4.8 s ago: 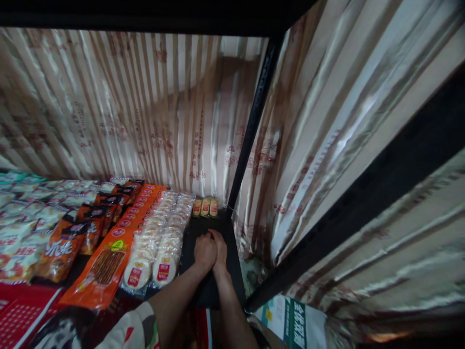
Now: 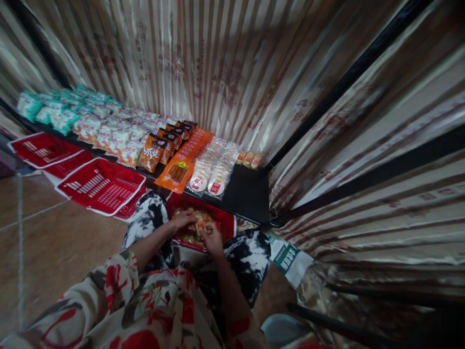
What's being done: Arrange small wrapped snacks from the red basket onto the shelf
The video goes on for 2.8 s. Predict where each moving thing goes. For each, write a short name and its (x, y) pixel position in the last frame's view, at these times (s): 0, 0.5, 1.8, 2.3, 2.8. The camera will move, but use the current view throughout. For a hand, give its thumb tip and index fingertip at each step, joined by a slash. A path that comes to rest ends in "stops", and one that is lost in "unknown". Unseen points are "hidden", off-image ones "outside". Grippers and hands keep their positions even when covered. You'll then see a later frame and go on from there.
small yellow wrapped snack: (201, 227) (206, 220) (240, 199) (248, 190) (256, 187)
left hand: (199, 220)/(199, 218) (206, 220)/(203, 218) (234, 201)/(237, 200) (242, 192)/(244, 191) (252, 189)/(253, 187)
right hand: (200, 228)/(203, 228) (204, 226)/(209, 229) (242, 210)/(242, 208) (249, 202)/(249, 198) (253, 199)/(256, 192)

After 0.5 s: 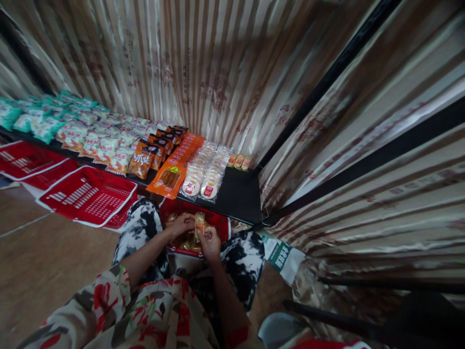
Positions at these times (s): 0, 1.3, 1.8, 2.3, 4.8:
small yellow wrapped snack: (200, 224) (233, 202) (240, 192) (248, 188) (257, 166)
left hand: (200, 225)/(197, 222) (227, 204)/(229, 202) (234, 194)/(236, 193) (244, 191)/(244, 189) (258, 172)/(259, 172)
right hand: (199, 231)/(204, 233) (235, 212)/(234, 210) (241, 204)/(241, 200) (245, 200)/(247, 194) (251, 176)/(253, 172)

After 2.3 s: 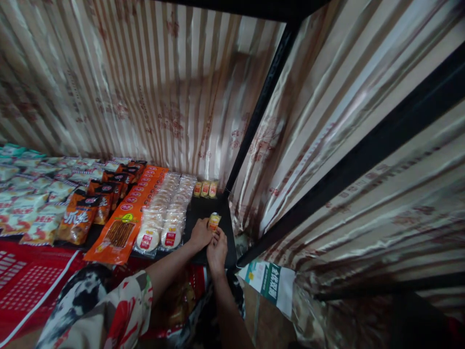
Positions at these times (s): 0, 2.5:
small yellow wrapped snack: (214, 222) (222, 191)
left hand: (209, 227)/(211, 223) (223, 198)/(225, 197)
right hand: (213, 238)/(215, 228) (218, 203)/(220, 198)

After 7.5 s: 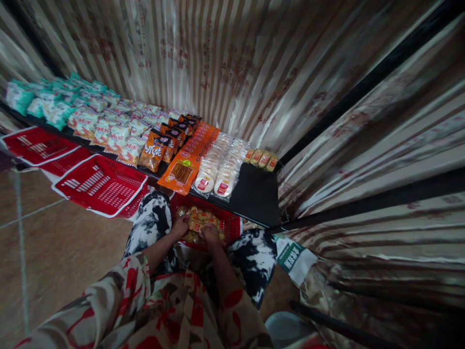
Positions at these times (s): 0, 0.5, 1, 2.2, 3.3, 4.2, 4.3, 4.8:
small yellow wrapped snack: (195, 225) (199, 225) (204, 223) (227, 221) (256, 208) (257, 190) (256, 187) (255, 173)
right hand: (201, 228)/(203, 226) (206, 230)/(205, 223) (207, 232)/(208, 226) (222, 229)/(225, 225) (254, 218)/(256, 213) (257, 201)/(256, 194) (256, 198)/(255, 192) (257, 186)/(254, 183)

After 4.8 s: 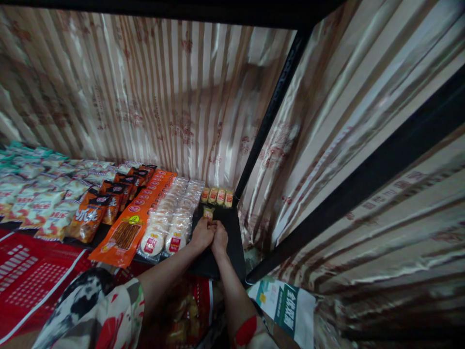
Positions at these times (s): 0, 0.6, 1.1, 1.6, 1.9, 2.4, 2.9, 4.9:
small yellow wrapped snack: (208, 214) (207, 206) (208, 202) (207, 200) (207, 199) stops
left hand: (211, 227)/(213, 224) (211, 215)/(215, 213) (212, 212)/(216, 210) (212, 210)/(215, 208) (212, 210)/(215, 208) (213, 209)/(215, 206) (211, 208)/(213, 207) (222, 224)/(226, 219)
right hand: (213, 229)/(210, 225) (212, 216)/(209, 213) (213, 212)/(210, 209) (212, 211)/(210, 208) (211, 209)/(209, 207) (211, 207)/(209, 204) (211, 208)/(209, 204) (212, 225)/(208, 218)

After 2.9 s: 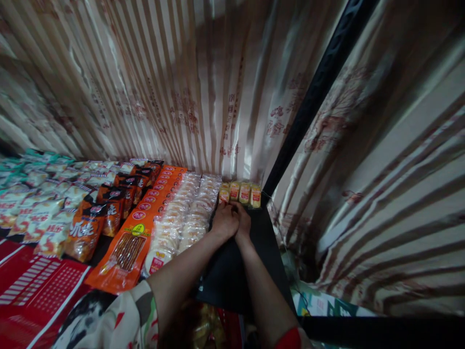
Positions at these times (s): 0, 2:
left hand: (232, 212)/(235, 210) (251, 236)/(256, 228)
right hand: (232, 211)/(229, 205) (237, 237)/(230, 227)

